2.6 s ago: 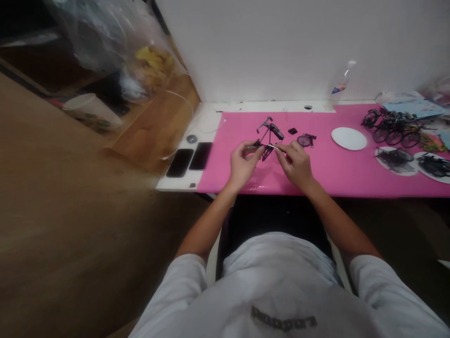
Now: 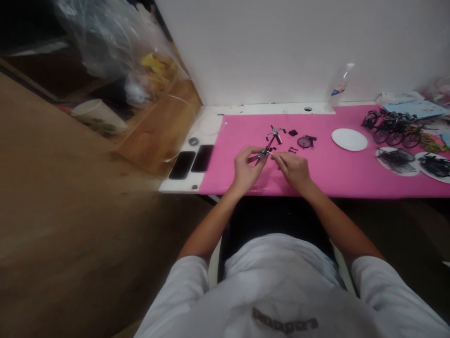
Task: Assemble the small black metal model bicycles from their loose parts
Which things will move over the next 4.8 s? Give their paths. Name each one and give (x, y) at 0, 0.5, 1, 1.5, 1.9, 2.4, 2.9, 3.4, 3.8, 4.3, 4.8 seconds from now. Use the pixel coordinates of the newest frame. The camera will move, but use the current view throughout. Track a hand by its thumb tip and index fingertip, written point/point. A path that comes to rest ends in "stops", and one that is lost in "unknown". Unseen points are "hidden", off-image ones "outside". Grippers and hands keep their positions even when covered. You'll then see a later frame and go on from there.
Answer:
small screwdriver: (276, 156) (281, 157) (284, 156) (281, 162) (280, 163) (296, 154) (290, 157) (290, 152) hidden hidden hidden
left hand: (270, 154)/(266, 152) (271, 155)/(266, 153) (272, 155)/(267, 153) (270, 159)/(269, 155) (269, 160)/(270, 155) (263, 150)/(260, 149) (259, 148)/(256, 145) (257, 145)/(253, 143) (259, 147)/(256, 145) (267, 156)/(263, 145) (267, 153)/(264, 147)
right hand: (274, 157)/(270, 159) (273, 153)/(270, 164) (276, 151)/(276, 160) (272, 158)/(273, 166) (271, 159)/(273, 166) (288, 146)/(286, 157) (278, 150)/(276, 150) (277, 150)/(278, 149) (269, 157)/(273, 158) (276, 151)/(279, 152) (277, 150)/(277, 153)

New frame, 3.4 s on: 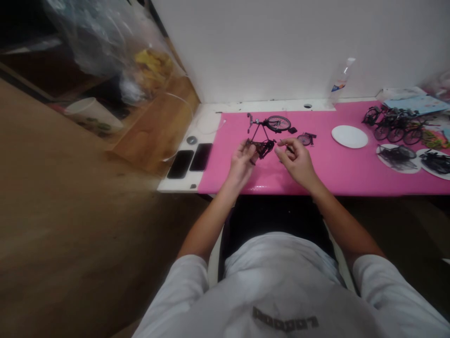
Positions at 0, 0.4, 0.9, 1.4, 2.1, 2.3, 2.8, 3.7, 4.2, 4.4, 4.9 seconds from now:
black model bicycle frame with front wheel: (264, 137) (267, 139) (263, 138) (262, 138) (264, 139) (270, 142) (275, 146) (260, 137) (257, 136) (257, 136) (261, 137)
left hand: (256, 143)/(252, 141) (258, 146)/(255, 143) (266, 154)/(263, 143) (266, 151)/(263, 145) (263, 149)/(260, 145) (265, 151)/(261, 146) (266, 153)/(260, 151) (264, 147)/(260, 144) (264, 146)/(261, 142) (263, 146)/(259, 143) (268, 150)/(262, 144)
right hand: (276, 148)/(278, 147) (268, 155)/(272, 156) (275, 149)/(278, 150) (276, 148)/(277, 151) (275, 149)/(277, 152) (274, 150)/(276, 151) (272, 152)/(278, 153) (272, 151)/(277, 154) (272, 152)/(275, 158) (271, 153)/(276, 160) (272, 152)/(274, 156)

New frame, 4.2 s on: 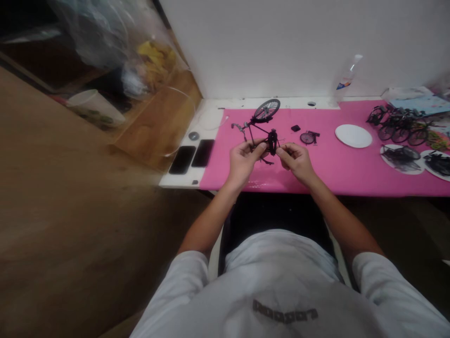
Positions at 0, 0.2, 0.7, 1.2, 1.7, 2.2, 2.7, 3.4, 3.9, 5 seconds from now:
black model bicycle frame with front wheel: (261, 133) (261, 133) (265, 134) (274, 137) (280, 145) (273, 138) (267, 135) (263, 132) (264, 134) (260, 140)
left hand: (268, 144)/(264, 140) (267, 144)/(263, 140) (272, 148)/(266, 141) (274, 152)/(271, 145) (275, 155)/(275, 150) (275, 152)/(271, 146) (271, 153)/(267, 143) (268, 143)/(266, 140) (269, 145)/(267, 141) (262, 148)/(261, 147)
right hand: (276, 149)/(279, 156) (275, 151)/(279, 158) (276, 150)/(277, 154) (276, 151)/(281, 155) (276, 151)/(281, 156) (275, 151)/(281, 156) (276, 150)/(278, 153) (278, 147)/(279, 153) (299, 135)/(298, 133) (299, 146)/(297, 145)

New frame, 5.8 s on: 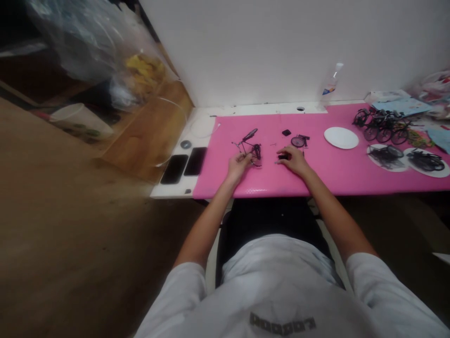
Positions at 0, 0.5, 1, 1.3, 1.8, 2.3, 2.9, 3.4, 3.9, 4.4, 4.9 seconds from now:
loose spoked model wheel: (298, 142) (298, 142) (298, 142) (298, 142) (296, 142) (289, 144) (287, 147) (286, 149) (286, 149) (286, 149) (287, 143)
right hand: (275, 160)/(277, 154) (275, 160)/(278, 157) (288, 153)/(281, 150) (286, 153)/(281, 154) (289, 151)/(285, 148) (288, 152)/(285, 149) (285, 154)/(288, 145) (286, 154)/(287, 149) (285, 155)/(288, 147) (284, 152)/(288, 151) (293, 142)/(290, 147)

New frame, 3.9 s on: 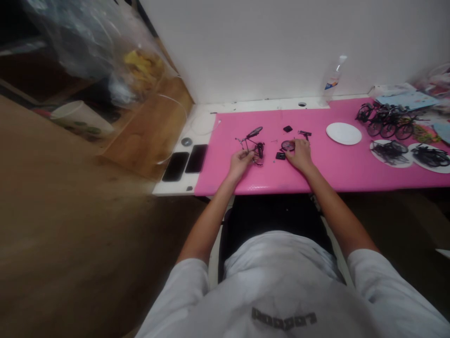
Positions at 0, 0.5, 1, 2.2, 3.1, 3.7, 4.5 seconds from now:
loose spoked model wheel: (288, 146) (287, 146) (288, 139) (288, 168) (288, 168) (281, 164) (281, 163)
right hand: (287, 151)/(289, 144) (285, 149)/(290, 147) (294, 139)/(292, 144) (275, 162)/(273, 162) (289, 162)/(289, 163) (282, 161)/(281, 162) (282, 161)/(281, 162)

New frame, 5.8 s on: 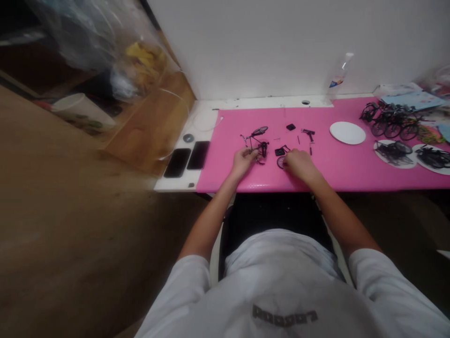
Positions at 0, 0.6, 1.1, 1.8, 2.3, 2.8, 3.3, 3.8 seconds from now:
loose spoked model wheel: (284, 162) (283, 161) (279, 157) (275, 156) stops
right hand: (288, 166)/(287, 166) (285, 164)/(285, 165) (282, 161)/(280, 165) (275, 159)/(275, 160) (276, 160)/(274, 157) (275, 160)/(273, 156) stops

